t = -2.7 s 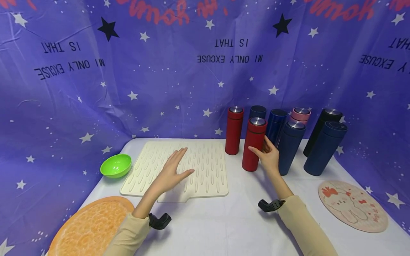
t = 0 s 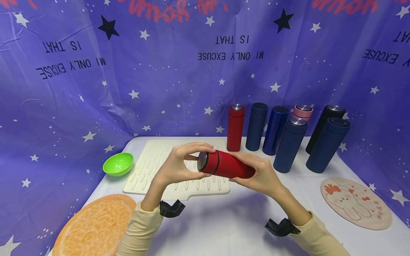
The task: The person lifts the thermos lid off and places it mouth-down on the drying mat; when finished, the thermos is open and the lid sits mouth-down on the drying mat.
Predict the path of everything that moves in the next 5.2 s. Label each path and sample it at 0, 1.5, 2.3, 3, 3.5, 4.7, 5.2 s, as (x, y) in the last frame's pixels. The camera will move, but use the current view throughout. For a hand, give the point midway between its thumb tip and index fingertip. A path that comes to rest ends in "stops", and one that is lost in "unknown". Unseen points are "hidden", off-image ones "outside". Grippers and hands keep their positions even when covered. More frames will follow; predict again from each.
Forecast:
red thermos body: (234, 166) (240, 167) (245, 161) (241, 169) (246, 172) (240, 167) (243, 170)
left hand: (209, 164) (214, 166) (213, 155) (215, 168) stops

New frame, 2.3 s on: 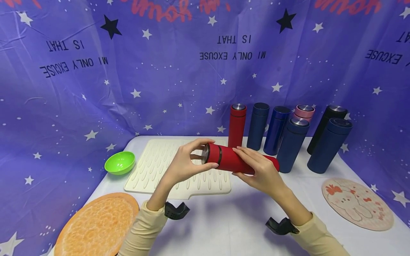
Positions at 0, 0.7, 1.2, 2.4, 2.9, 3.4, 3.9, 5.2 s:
red thermos body: (246, 161) (242, 168) (247, 172) (241, 167) (245, 169) (238, 161) (235, 159) (241, 146)
red thermos lid with steel top: (211, 154) (214, 164) (215, 166) (213, 162) (215, 164) (210, 156) (203, 150) (162, 139)
left hand: (214, 154) (217, 167) (216, 169) (217, 165) (216, 166) (212, 157) (206, 151) (163, 137)
right hand: (234, 163) (236, 171) (237, 172) (236, 170) (237, 170) (236, 165) (236, 162) (243, 138)

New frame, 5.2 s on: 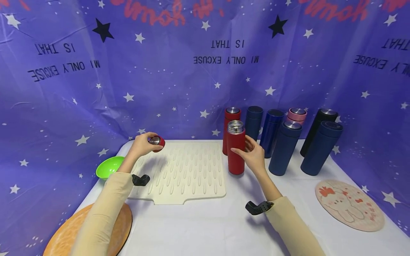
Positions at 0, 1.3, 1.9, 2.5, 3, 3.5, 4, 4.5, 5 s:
red thermos lid with steel top: (156, 143) (151, 153) stops
left hand: (157, 141) (152, 152) (154, 144) (164, 148) (159, 160) (158, 173) (156, 178) stops
right hand: (237, 141) (237, 144) (240, 143) (248, 140) (252, 129) (246, 116) (239, 112) (233, 112) (233, 115)

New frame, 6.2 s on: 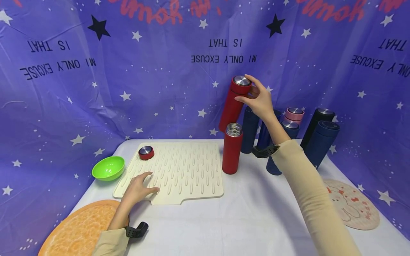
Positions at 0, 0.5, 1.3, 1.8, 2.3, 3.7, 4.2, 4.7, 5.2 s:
red thermos body: (232, 109) (234, 99) (240, 100) (243, 139) (239, 169) (228, 188) (224, 189) (220, 190) (215, 192)
red thermos lid with steel top: (241, 85) (249, 72) (260, 67) (256, 108) (246, 143) (220, 164) (210, 165) (198, 170) (191, 174)
left hand: (152, 182) (153, 182) (155, 179) (168, 161) (191, 149) (218, 165) (213, 165) (201, 172) (192, 177)
right hand: (241, 86) (247, 75) (259, 72) (258, 112) (247, 147) (226, 169) (219, 176) (216, 184) (212, 187)

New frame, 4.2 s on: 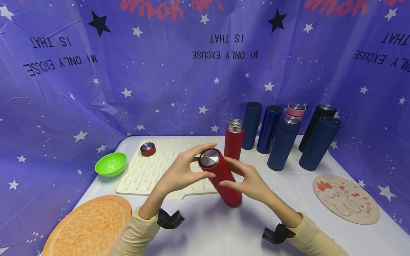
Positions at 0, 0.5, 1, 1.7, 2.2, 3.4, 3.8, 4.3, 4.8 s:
red thermos body: (226, 184) (221, 186) (217, 188) (216, 186) (218, 186) (218, 186) (221, 188) (219, 187) (222, 190)
red thermos lid with steel top: (211, 161) (200, 166) (193, 169) (194, 164) (194, 165) (195, 166) (198, 169) (196, 165) (197, 173)
left hand: (215, 161) (203, 168) (193, 172) (198, 165) (199, 167) (200, 168) (201, 171) (201, 165) (202, 177)
right hand: (220, 171) (217, 180) (213, 182) (213, 182) (215, 182) (216, 181) (218, 182) stops

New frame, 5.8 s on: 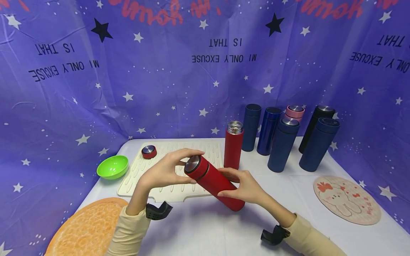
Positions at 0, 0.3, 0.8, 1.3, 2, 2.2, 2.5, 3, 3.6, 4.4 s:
red thermos body: (220, 188) (222, 189) (222, 189) (224, 188) (225, 190) (221, 179) (224, 178) (230, 177) (235, 152) (235, 104)
red thermos lid with steel top: (196, 167) (197, 171) (199, 170) (202, 167) (200, 172) (194, 160) (191, 159) (185, 153) (177, 147) (171, 146)
left hand: (198, 169) (197, 173) (201, 172) (205, 169) (201, 173) (194, 163) (191, 160) (186, 152) (178, 147) (172, 145)
right hand: (217, 184) (217, 184) (216, 184) (217, 182) (216, 185) (219, 182) (222, 178) (228, 172) (237, 145) (239, 95)

